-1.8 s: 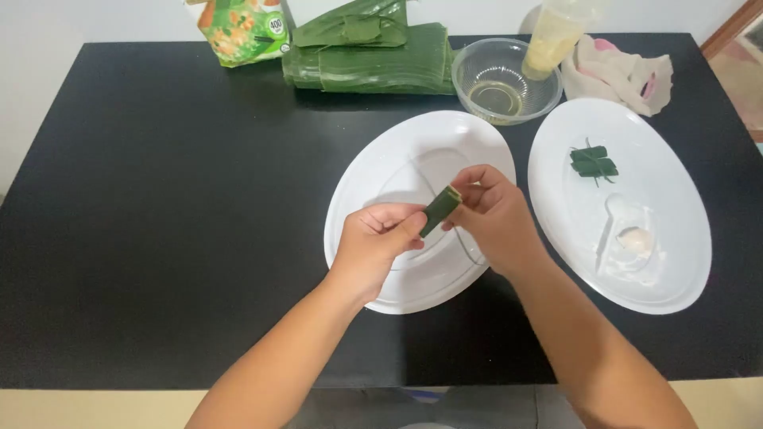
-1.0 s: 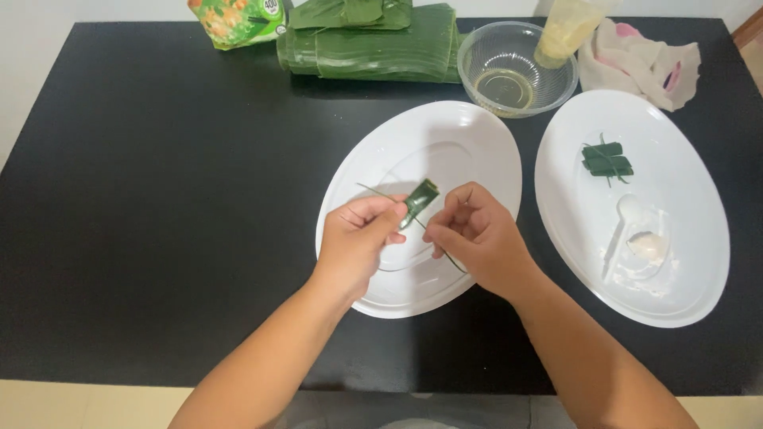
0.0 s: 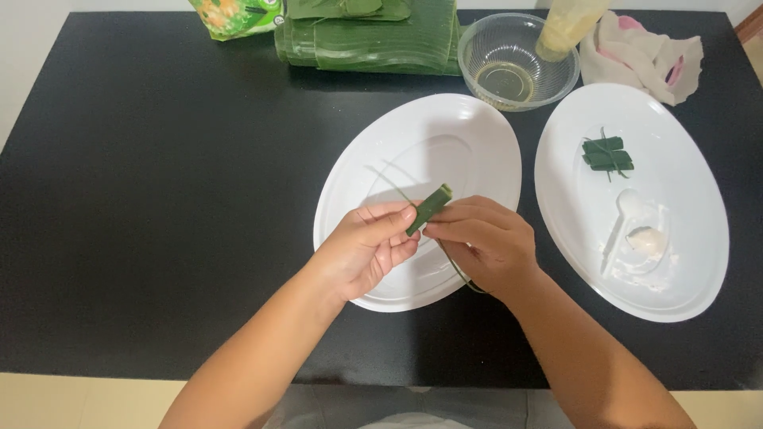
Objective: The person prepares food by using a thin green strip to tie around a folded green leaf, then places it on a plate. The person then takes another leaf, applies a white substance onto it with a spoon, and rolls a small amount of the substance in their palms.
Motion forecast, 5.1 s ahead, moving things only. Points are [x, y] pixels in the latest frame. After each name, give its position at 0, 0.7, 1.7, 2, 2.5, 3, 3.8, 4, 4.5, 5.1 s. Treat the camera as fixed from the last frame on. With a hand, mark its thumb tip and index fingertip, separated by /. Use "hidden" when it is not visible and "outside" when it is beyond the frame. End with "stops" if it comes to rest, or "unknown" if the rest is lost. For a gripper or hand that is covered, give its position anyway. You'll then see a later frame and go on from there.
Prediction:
folded green leaf packet: [428, 210] [418, 204] [412, 221] [409, 217] [414, 213] [410, 209] [415, 209] [418, 206] [422, 202] [426, 205]
thin green tying strip: [429, 232] [417, 214] [421, 213] [417, 220] [422, 208] [419, 207] [416, 219] [416, 216] [423, 218] [425, 208]
left hand: [415, 210]/[422, 210] [404, 205]/[405, 197] [400, 221]/[412, 210] [401, 221]/[410, 213] [408, 221]/[413, 216] [400, 217]/[406, 208] [402, 216]/[411, 206] [405, 219]/[411, 218] [417, 225]/[416, 217] [413, 219]/[414, 213]
right hand: [433, 227]/[424, 229] [427, 224]/[424, 219] [421, 227]/[420, 220] [416, 226]/[424, 223] [423, 217]/[456, 218] [415, 230]/[419, 215] [419, 220]/[422, 212] [421, 219]/[429, 212] [430, 213]/[444, 211] [435, 207]/[451, 203]

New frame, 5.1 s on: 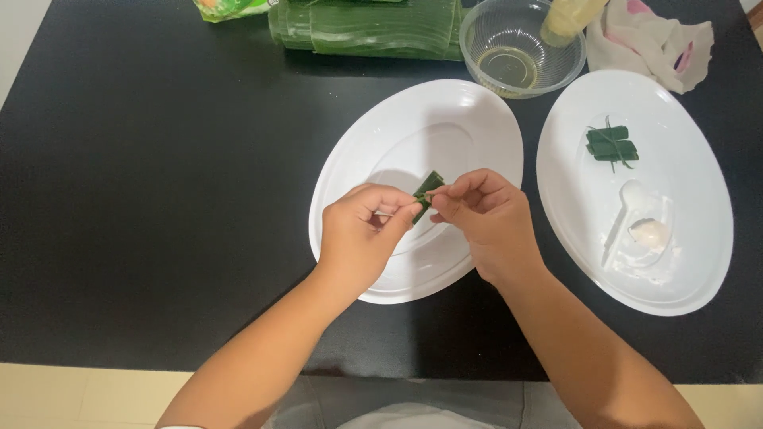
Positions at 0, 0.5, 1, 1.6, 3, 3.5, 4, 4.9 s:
folded green leaf packet: [426, 195] [432, 200] [427, 214] [427, 218] [431, 225] [419, 215] [429, 224] [433, 224]
thin green tying strip: [424, 198] [427, 203] [424, 214] [418, 223] [427, 232] [414, 225] [420, 230] [426, 226]
left hand: [412, 210]/[413, 204] [415, 213]/[418, 213] [398, 199]/[415, 220] [393, 181]/[393, 174] [423, 253]/[432, 190] [412, 234]/[422, 187] [414, 241]/[427, 194] [417, 237]/[427, 191]
right hand: [434, 197]/[451, 193] [438, 200]/[466, 195] [430, 213]/[452, 208] [437, 219]/[453, 216] [437, 207]/[452, 195] [428, 224]/[434, 202] [434, 219]/[437, 206] [449, 203]/[452, 191]

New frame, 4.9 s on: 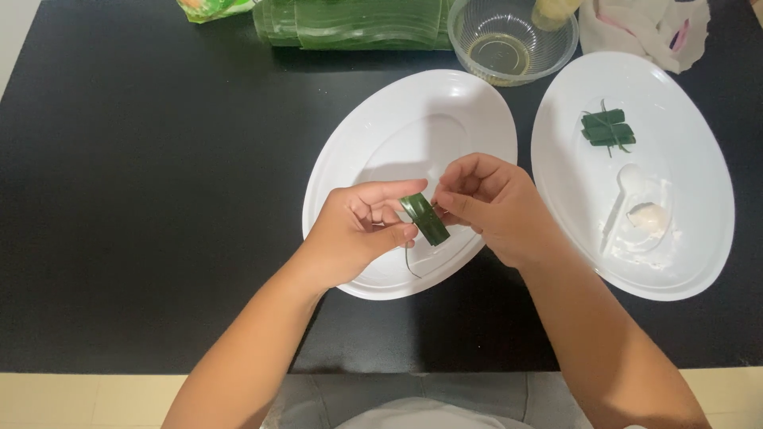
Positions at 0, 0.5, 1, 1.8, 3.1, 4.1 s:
folded green leaf packet: [424, 219] [423, 214] [415, 209] [433, 187] [396, 189] [410, 214]
thin green tying strip: [417, 222] [417, 218] [402, 210] [421, 187] [393, 199] [405, 223]
left hand: [409, 233]/[418, 186] [412, 233]/[414, 171] [400, 217]/[400, 200] [396, 200]/[410, 182] [383, 181]/[388, 176] [397, 210]/[402, 202]
right hand: [440, 197]/[442, 184] [446, 192]/[458, 193] [438, 197]/[421, 198] [436, 188]/[438, 196] [435, 191]/[432, 171] [416, 214]/[407, 225]

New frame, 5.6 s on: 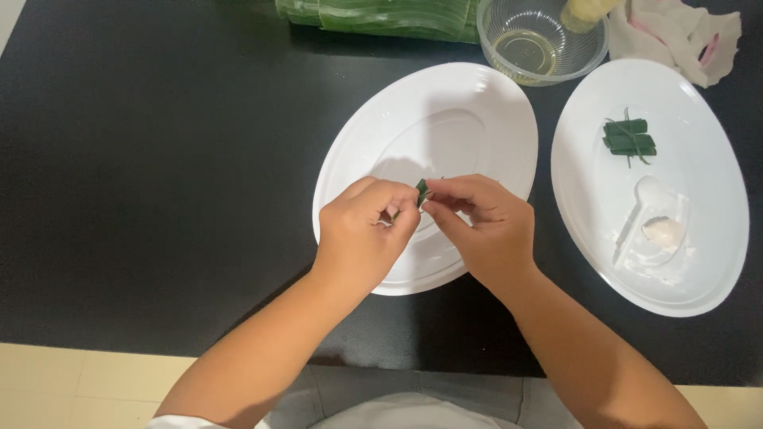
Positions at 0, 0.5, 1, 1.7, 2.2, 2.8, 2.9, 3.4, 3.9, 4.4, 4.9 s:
folded green leaf packet: [421, 194] [409, 190] [422, 198] [421, 194] [423, 193] [426, 204] [425, 205] [435, 190] [423, 179] [425, 183] [430, 184]
thin green tying strip: [423, 203] [406, 212] [416, 204] [421, 196] [422, 201] [427, 213] [428, 214] [437, 195] [429, 185] [432, 191] [440, 188]
left hand: [403, 198]/[417, 200] [390, 189]/[396, 185] [407, 204]/[413, 194] [406, 200]/[414, 201] [406, 197]/[417, 201] [414, 200]/[423, 196] [416, 199]/[424, 196] [431, 207]/[431, 193] [417, 183]/[417, 176] [413, 186]/[415, 180] [420, 187]/[421, 182]
right hand: [429, 206]/[430, 186] [413, 221]/[434, 225] [423, 220]/[420, 224] [423, 201]/[428, 193] [424, 205]/[424, 198] [437, 216]/[427, 214] [442, 214]/[429, 212] [447, 195]/[442, 192] [473, 176]/[465, 163] [456, 185]/[429, 213] [470, 189]/[466, 210]

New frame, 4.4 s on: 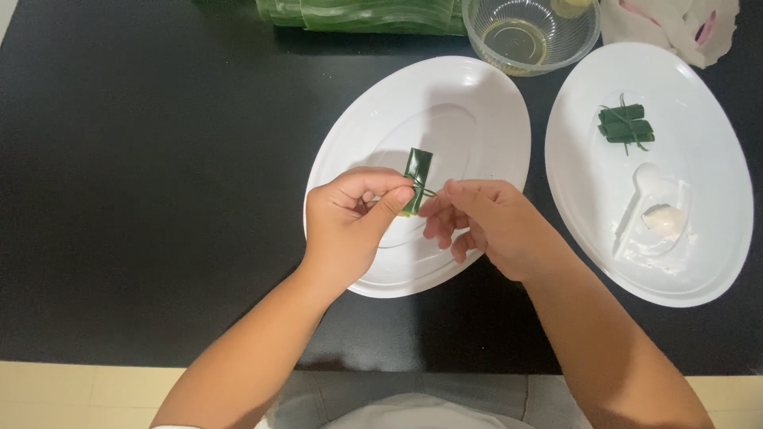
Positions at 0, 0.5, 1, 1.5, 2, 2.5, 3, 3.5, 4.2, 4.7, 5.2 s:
folded green leaf packet: [415, 182] [421, 183] [422, 192] [426, 194] [434, 189] [439, 189] [441, 191] [431, 204] [425, 201] [435, 197] [432, 192]
thin green tying strip: [423, 191] [432, 187] [423, 191] [425, 193] [432, 189] [437, 189] [437, 191] [435, 203] [428, 202] [434, 197] [434, 192]
left hand: [403, 187]/[404, 180] [410, 187]/[411, 181] [399, 184]/[400, 184] [402, 187]/[403, 183] [402, 181]/[408, 185] [405, 181]/[410, 190] [408, 185]/[413, 190] [430, 209]/[428, 209] [425, 206]/[431, 207] [421, 206]/[425, 203] [415, 202]/[423, 201]
right hand: [447, 183]/[422, 212] [462, 186]/[459, 209] [456, 199]/[442, 212] [436, 197]/[434, 209] [450, 192]/[451, 198] [454, 188]/[458, 199] [454, 191]/[458, 200] [448, 199]/[444, 203] [436, 203]/[434, 204] [446, 196]/[443, 197] [446, 188]/[443, 188]

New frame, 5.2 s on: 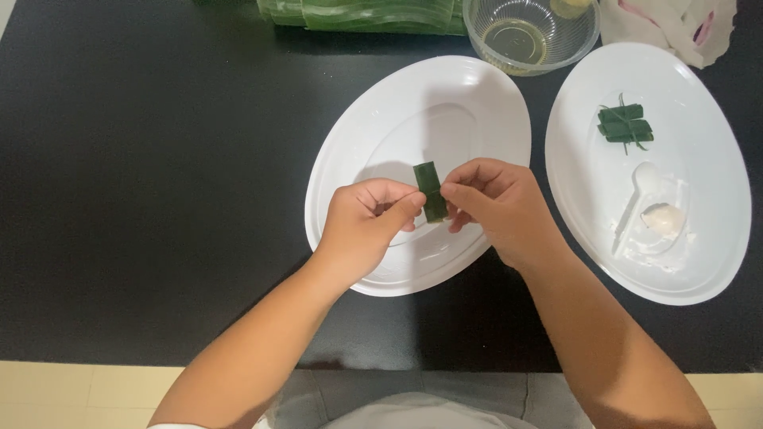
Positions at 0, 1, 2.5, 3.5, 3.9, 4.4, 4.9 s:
folded green leaf packet: [430, 192] [437, 196] [434, 210] [426, 185] [424, 185] [614, 121] [629, 119]
thin green tying strip: [432, 192] [435, 195] [427, 215] [426, 187] [427, 186] [623, 113] [631, 118]
left hand: [413, 202]/[421, 201] [415, 204]/[423, 206] [417, 203]/[425, 199] [415, 200]/[419, 195] [417, 201]/[420, 193] [425, 209]/[432, 217] [425, 212]/[429, 220]
right hand: [443, 188]/[441, 188] [450, 180]/[449, 187] [434, 201]/[435, 199] [442, 191]/[439, 192] [437, 201]/[434, 196] [634, 131]/[636, 113] [653, 114]/[650, 105]

